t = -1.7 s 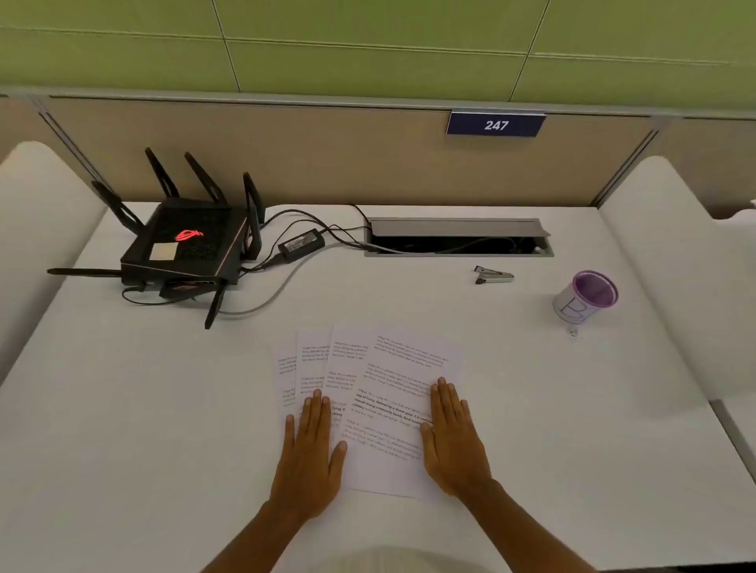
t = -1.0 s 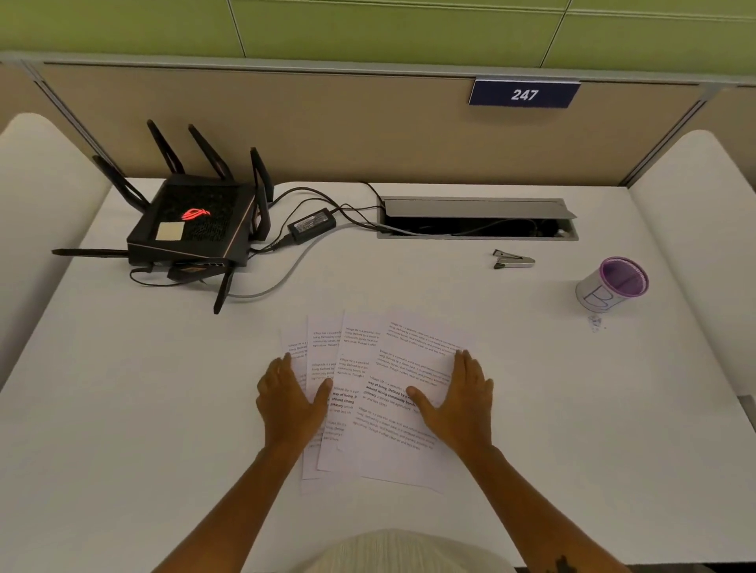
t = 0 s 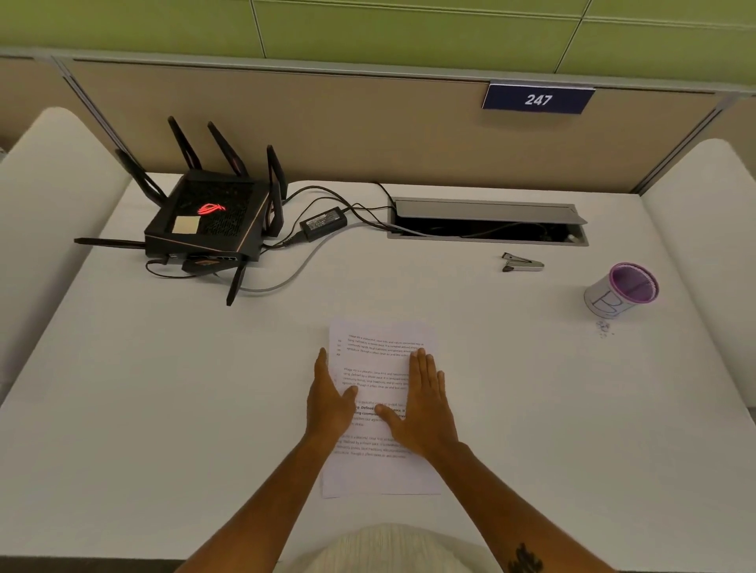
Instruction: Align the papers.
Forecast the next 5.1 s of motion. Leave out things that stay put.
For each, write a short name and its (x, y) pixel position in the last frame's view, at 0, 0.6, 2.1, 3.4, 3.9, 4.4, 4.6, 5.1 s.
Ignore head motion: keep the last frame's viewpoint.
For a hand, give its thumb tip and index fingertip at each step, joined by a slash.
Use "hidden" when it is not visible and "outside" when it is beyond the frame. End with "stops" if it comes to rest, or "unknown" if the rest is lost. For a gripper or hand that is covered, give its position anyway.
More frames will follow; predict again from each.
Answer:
stack of printed papers: (382, 404) (387, 398) (385, 345) (406, 372) (395, 375) (381, 380) (400, 384) (420, 375)
left hand: (356, 384)/(323, 349) (354, 374)/(336, 344) (356, 354)/(353, 345) (349, 372)/(348, 361) (330, 377)/(322, 373) (326, 392)/(319, 379) (356, 407)/(345, 390) (377, 378)/(371, 354)
right hand: (375, 402)/(417, 352) (419, 375)/(435, 353) (444, 389)/(441, 369) (472, 377)/(473, 365) (460, 390)/(461, 372) (463, 381)/(456, 373) (436, 386)/(438, 364) (449, 364)/(453, 348)

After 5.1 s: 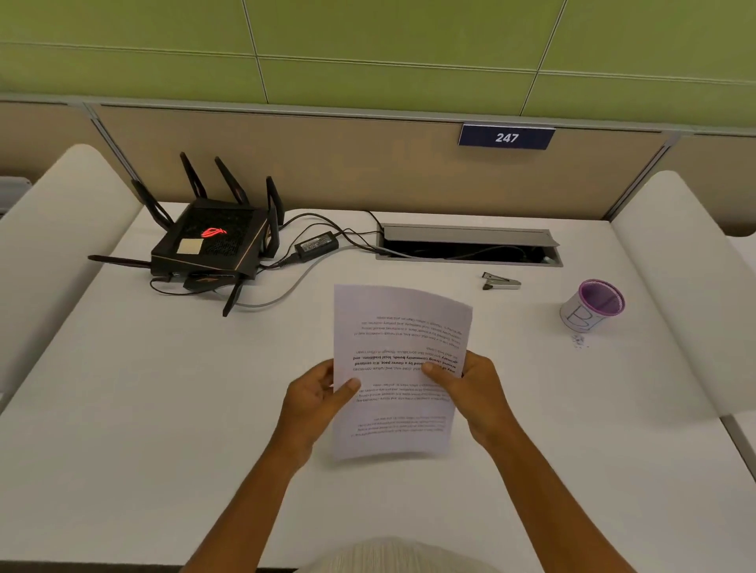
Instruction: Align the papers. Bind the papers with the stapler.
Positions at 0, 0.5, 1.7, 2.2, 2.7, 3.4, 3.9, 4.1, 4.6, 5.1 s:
stack of printed papers: (396, 372) (397, 370) (378, 373) (378, 375) (387, 388) (407, 421) (412, 423) (409, 415) (410, 400) (410, 391)
left hand: (357, 375)/(351, 353) (369, 371)/(365, 359) (289, 376)/(285, 358) (324, 378)/(317, 371) (328, 397)/(321, 390) (371, 381)/(357, 348) (378, 357)/(387, 356) (380, 351)/(390, 348) (383, 344)/(391, 341) (387, 343)/(395, 338)
right hand: (423, 363)/(427, 350) (422, 370)/(424, 359) (445, 376)/(445, 366) (449, 376)/(447, 363) (447, 386)/(447, 379) (431, 358)/(430, 361) (424, 355)/(424, 357) (423, 349)/(428, 353) (482, 299)/(493, 274) (486, 287)/(490, 273)

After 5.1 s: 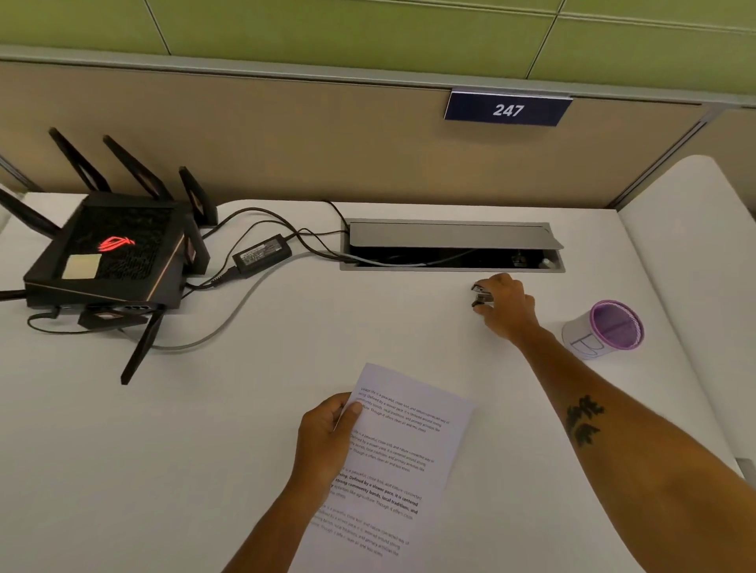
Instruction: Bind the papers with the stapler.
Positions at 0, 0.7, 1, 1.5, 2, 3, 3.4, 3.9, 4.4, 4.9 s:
stack of printed papers: (384, 470) (370, 492) (363, 527) (353, 567) outside outside outside outside outside outside
small silver stapler: (487, 297) (451, 344) (428, 390) (400, 443) (388, 468) (387, 478) (387, 472) (415, 406) (414, 515) outside
left hand: (353, 400)/(364, 394) (351, 413)/(365, 412) (354, 434)/(365, 435) (349, 470)/(359, 466) (344, 488)/(356, 484) (389, 494)/(384, 484) (396, 493)/(392, 497) (371, 481)/(370, 452) (342, 464)/(346, 456) (353, 542)/(368, 526)
right hand: (477, 307)/(482, 287) (436, 359)/(431, 338) (411, 407)/(401, 378) (386, 466)/(373, 427) (373, 494)/(367, 451) (387, 487)/(381, 477) (395, 475)/(392, 473) (405, 434)/(396, 389) (374, 509)/(380, 505) (371, 572)/outside

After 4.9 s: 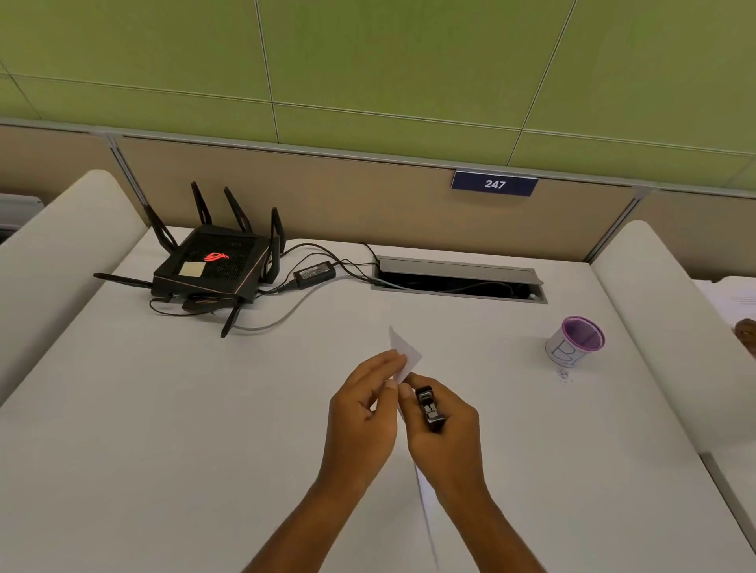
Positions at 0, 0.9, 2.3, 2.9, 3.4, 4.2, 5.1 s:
stack of printed papers: (408, 425) (398, 415) (359, 380) (357, 335) (351, 337) stops
small silver stapler: (430, 409) (472, 412) (425, 381) (407, 340) (399, 340) (427, 333) (456, 303)
left hand: (390, 380)/(402, 355) (413, 464)/(383, 395) (326, 377)/(314, 353) (327, 333)/(314, 312) (321, 337)/(314, 317) (337, 360)/(323, 339) (353, 357)/(337, 363)
right hand: (402, 390)/(400, 373) (429, 394)/(438, 429) (403, 374)/(406, 372) (395, 339)/(395, 341) (388, 339)/(391, 341) (419, 338)/(424, 329) (458, 309)/(455, 297)

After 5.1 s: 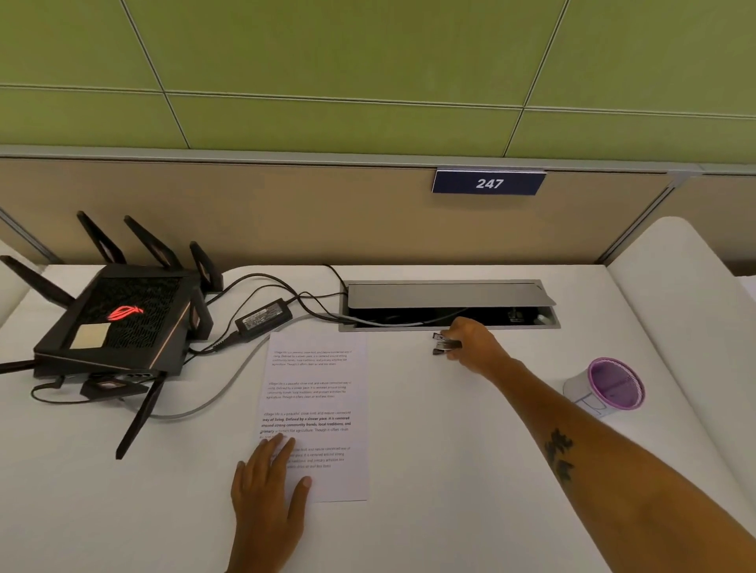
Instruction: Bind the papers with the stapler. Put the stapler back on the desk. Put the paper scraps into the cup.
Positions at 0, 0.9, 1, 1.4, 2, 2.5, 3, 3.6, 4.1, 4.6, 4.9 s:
left hand: (310, 465)/(296, 451) (343, 495)/(311, 443) (353, 504)/(321, 446) (443, 553)/(409, 483) (470, 542)/(440, 484) (469, 539)/(441, 481) stops
right hand: (451, 356)/(447, 336) (463, 435)/(486, 395) (471, 448)/(494, 406) (552, 486)/(579, 447) (594, 452)/(617, 416) (595, 459)/(623, 420) (584, 451)/(598, 417) (600, 459)/(597, 431) (606, 457)/(587, 422) (602, 454)/(591, 434) (596, 456)/(580, 433)

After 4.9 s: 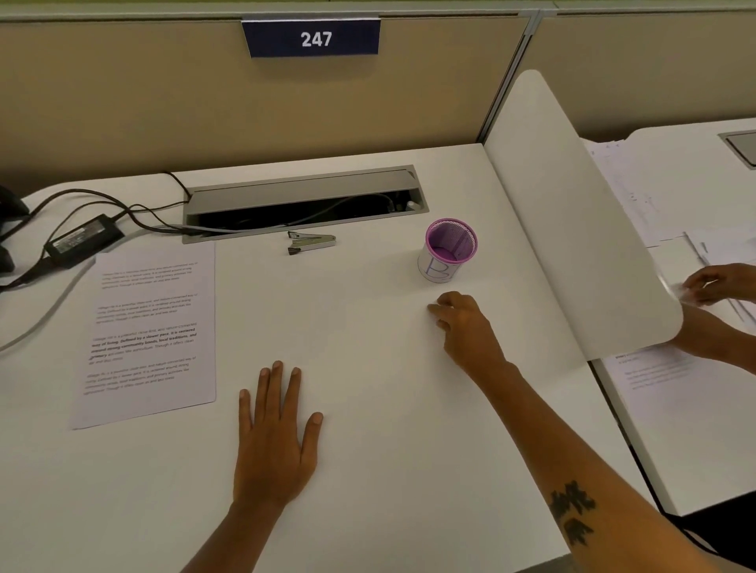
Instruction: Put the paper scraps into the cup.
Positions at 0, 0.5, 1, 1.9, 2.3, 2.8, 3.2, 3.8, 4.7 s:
right hand: (447, 325)/(434, 307) (451, 324)/(438, 316) (455, 311)/(455, 303) (464, 227)/(461, 224) (471, 238)/(469, 236) (448, 331)/(447, 298) (452, 347)/(456, 308) (434, 378)/(433, 339) (439, 334)/(438, 323)

